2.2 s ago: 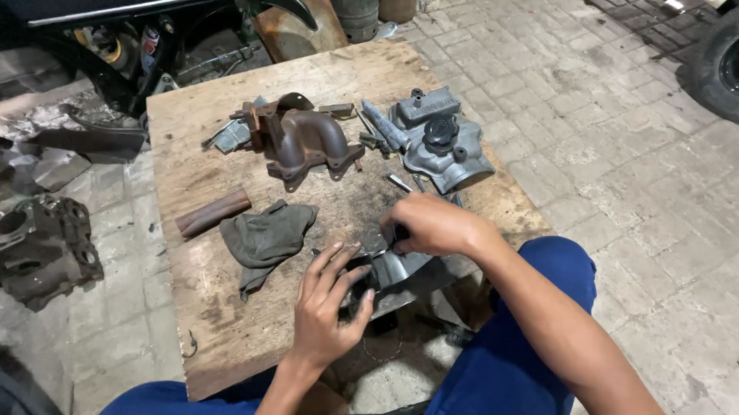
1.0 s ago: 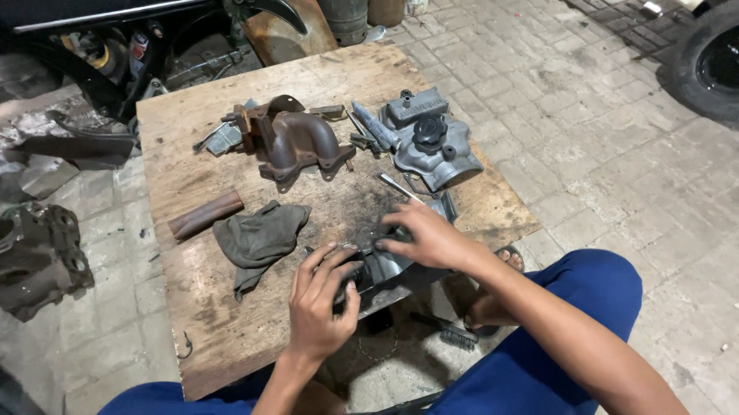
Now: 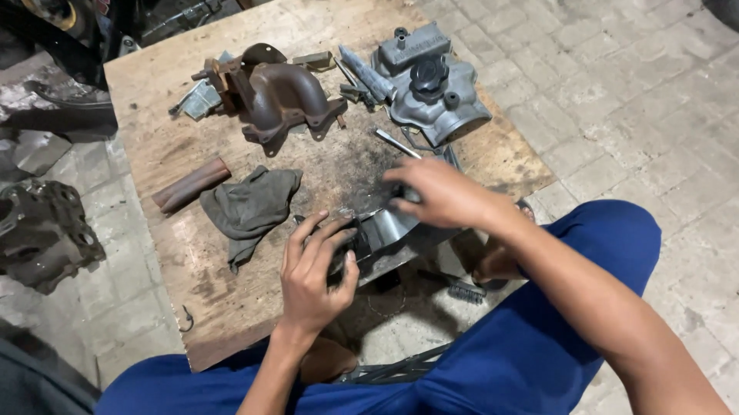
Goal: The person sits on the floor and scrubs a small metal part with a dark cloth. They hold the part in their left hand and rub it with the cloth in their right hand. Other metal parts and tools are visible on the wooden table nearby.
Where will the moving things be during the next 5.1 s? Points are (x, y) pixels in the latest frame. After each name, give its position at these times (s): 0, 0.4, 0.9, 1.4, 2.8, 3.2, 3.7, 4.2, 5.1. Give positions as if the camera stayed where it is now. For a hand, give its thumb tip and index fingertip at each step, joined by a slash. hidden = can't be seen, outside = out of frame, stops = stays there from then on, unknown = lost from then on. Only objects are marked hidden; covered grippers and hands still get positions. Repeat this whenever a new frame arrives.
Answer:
silver metal bracket with black rubber mount: (375, 232) (372, 233) (369, 233) (347, 203) (339, 206) (336, 206) (332, 207) (332, 205) (332, 215)
small dark scrubbing cloth: (402, 194) (398, 195) (402, 192) (364, 181) (355, 173) (354, 169) (350, 166) (356, 161) (362, 177)
left hand: (351, 249)/(355, 230) (350, 250)/(355, 231) (356, 262)/(343, 219) (338, 230)/(323, 188) (329, 232)/(310, 191) (326, 231)/(305, 193) (325, 232)/(304, 195) (325, 231)/(306, 192) (325, 243)/(296, 200)
right hand: (395, 204)/(384, 179) (393, 212)/(386, 189) (393, 208)/(393, 185) (360, 192)/(352, 180) (350, 189)/(346, 171) (345, 190)/(347, 172) (360, 187)/(349, 167) (352, 174)/(346, 162) (358, 195)/(352, 182)

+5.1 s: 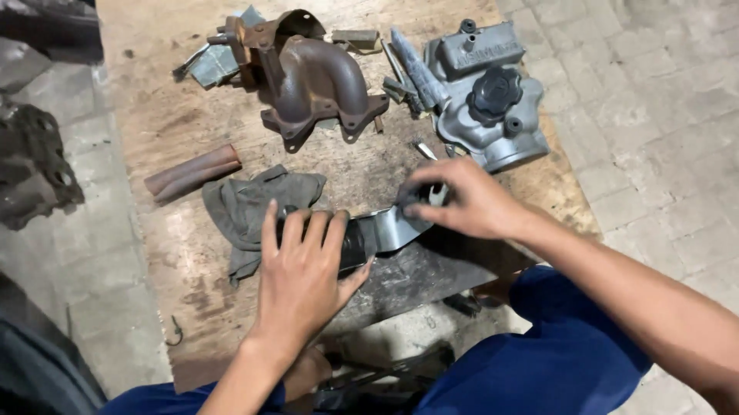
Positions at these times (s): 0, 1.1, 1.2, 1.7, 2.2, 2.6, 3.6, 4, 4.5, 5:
silver metal bracket with black rubber mount: (376, 233) (376, 208) stops
small dark scrubbing cloth: (415, 196) (393, 172) (395, 173) (398, 171) (399, 174) (391, 172) (388, 170) (389, 173) (382, 182) (395, 170)
left hand: (366, 261)/(341, 213) (367, 234)/(345, 190) stops
right hand: (408, 215)/(403, 200) (390, 187)/(393, 176) (393, 189)/(390, 179) (401, 189)/(399, 171) (390, 194)/(394, 186) (381, 198)/(387, 161) (387, 196)/(372, 146) (389, 200)/(375, 148) (384, 196)/(373, 177) (399, 181)/(387, 162)

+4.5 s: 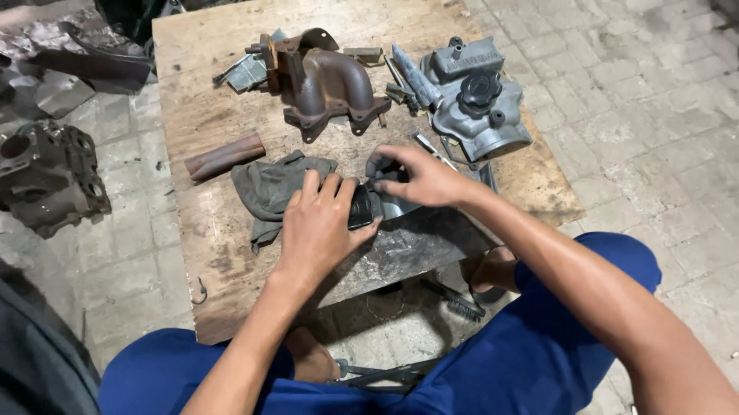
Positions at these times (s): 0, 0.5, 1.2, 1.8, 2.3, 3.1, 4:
small dark scrubbing cloth: (387, 173) (400, 161) (405, 171) stops
right hand: (388, 187)/(379, 168) (404, 172)/(393, 154) (404, 182)/(399, 175) (405, 182)/(399, 164) (405, 178)/(398, 172) (398, 187)/(394, 166) (407, 179)/(403, 173)

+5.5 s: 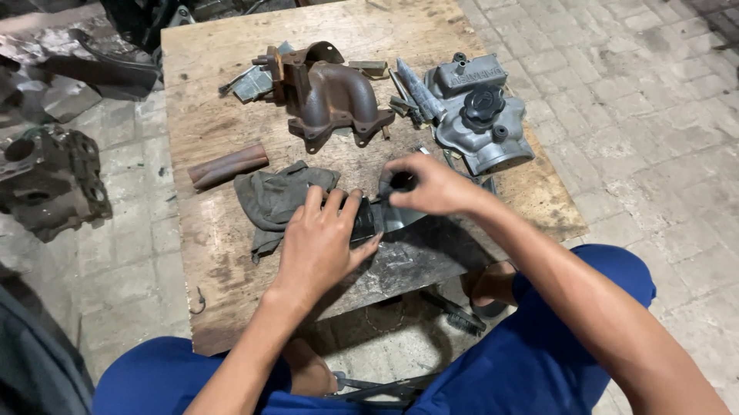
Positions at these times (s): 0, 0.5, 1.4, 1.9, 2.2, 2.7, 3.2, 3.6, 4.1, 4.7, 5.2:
right hand: (399, 199)/(388, 182) (398, 194)/(382, 182) (390, 207)/(374, 160) (391, 195)/(386, 173) (388, 202)/(388, 178) (387, 207)/(380, 185) (392, 206)/(382, 184) (403, 236)/(386, 189) (386, 214)/(375, 188) (396, 247)/(379, 185) (387, 217)/(375, 172)

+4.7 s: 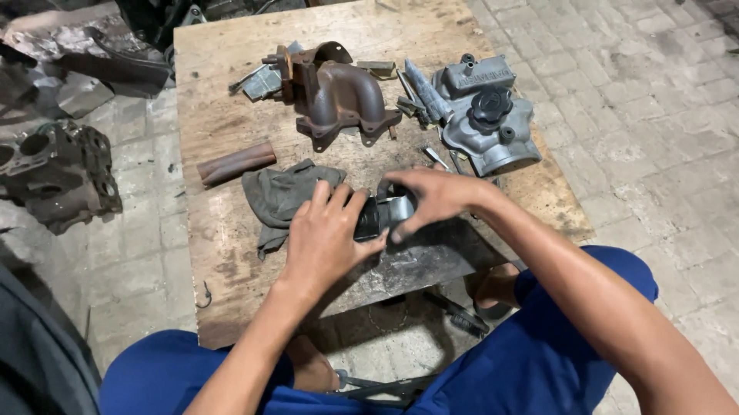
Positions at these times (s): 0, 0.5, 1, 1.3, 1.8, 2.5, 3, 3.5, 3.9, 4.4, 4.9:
small dark scrubbing cloth: (393, 190) (391, 186) (398, 169) (410, 148) (410, 199) (409, 181) (413, 194) (406, 199) (411, 206) (409, 182) (408, 199)
right hand: (401, 243)/(385, 182) (393, 214)/(382, 168) (388, 187)/(377, 161) (402, 153)/(391, 149) (408, 214)/(405, 189) (398, 193)/(399, 180) (406, 213)/(400, 189) (401, 217)/(391, 180) (408, 220)/(396, 201) (398, 198)/(398, 185) (401, 218)/(392, 187)

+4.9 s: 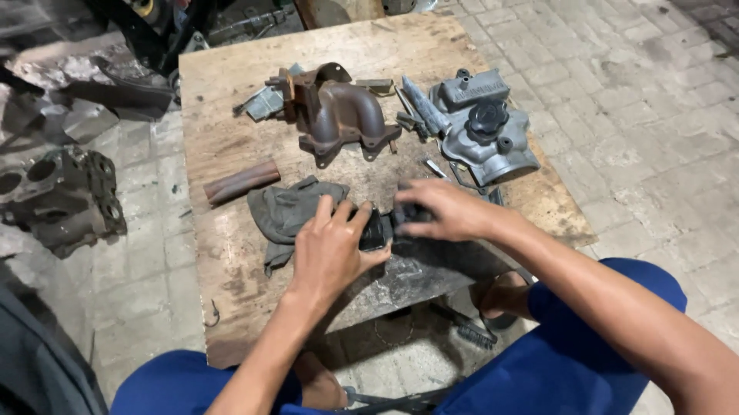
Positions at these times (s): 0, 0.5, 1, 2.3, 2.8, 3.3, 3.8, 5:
small dark scrubbing cloth: (411, 211) (412, 184) (419, 192) (413, 190) (411, 192) (420, 194) (422, 200) (411, 191)
right hand: (405, 230)/(395, 200) (400, 200)/(402, 181) (413, 206)/(408, 197) (408, 210)/(405, 175) (411, 215)/(407, 194) (414, 215)/(410, 206) (422, 212)/(412, 196) (407, 213)/(403, 205)

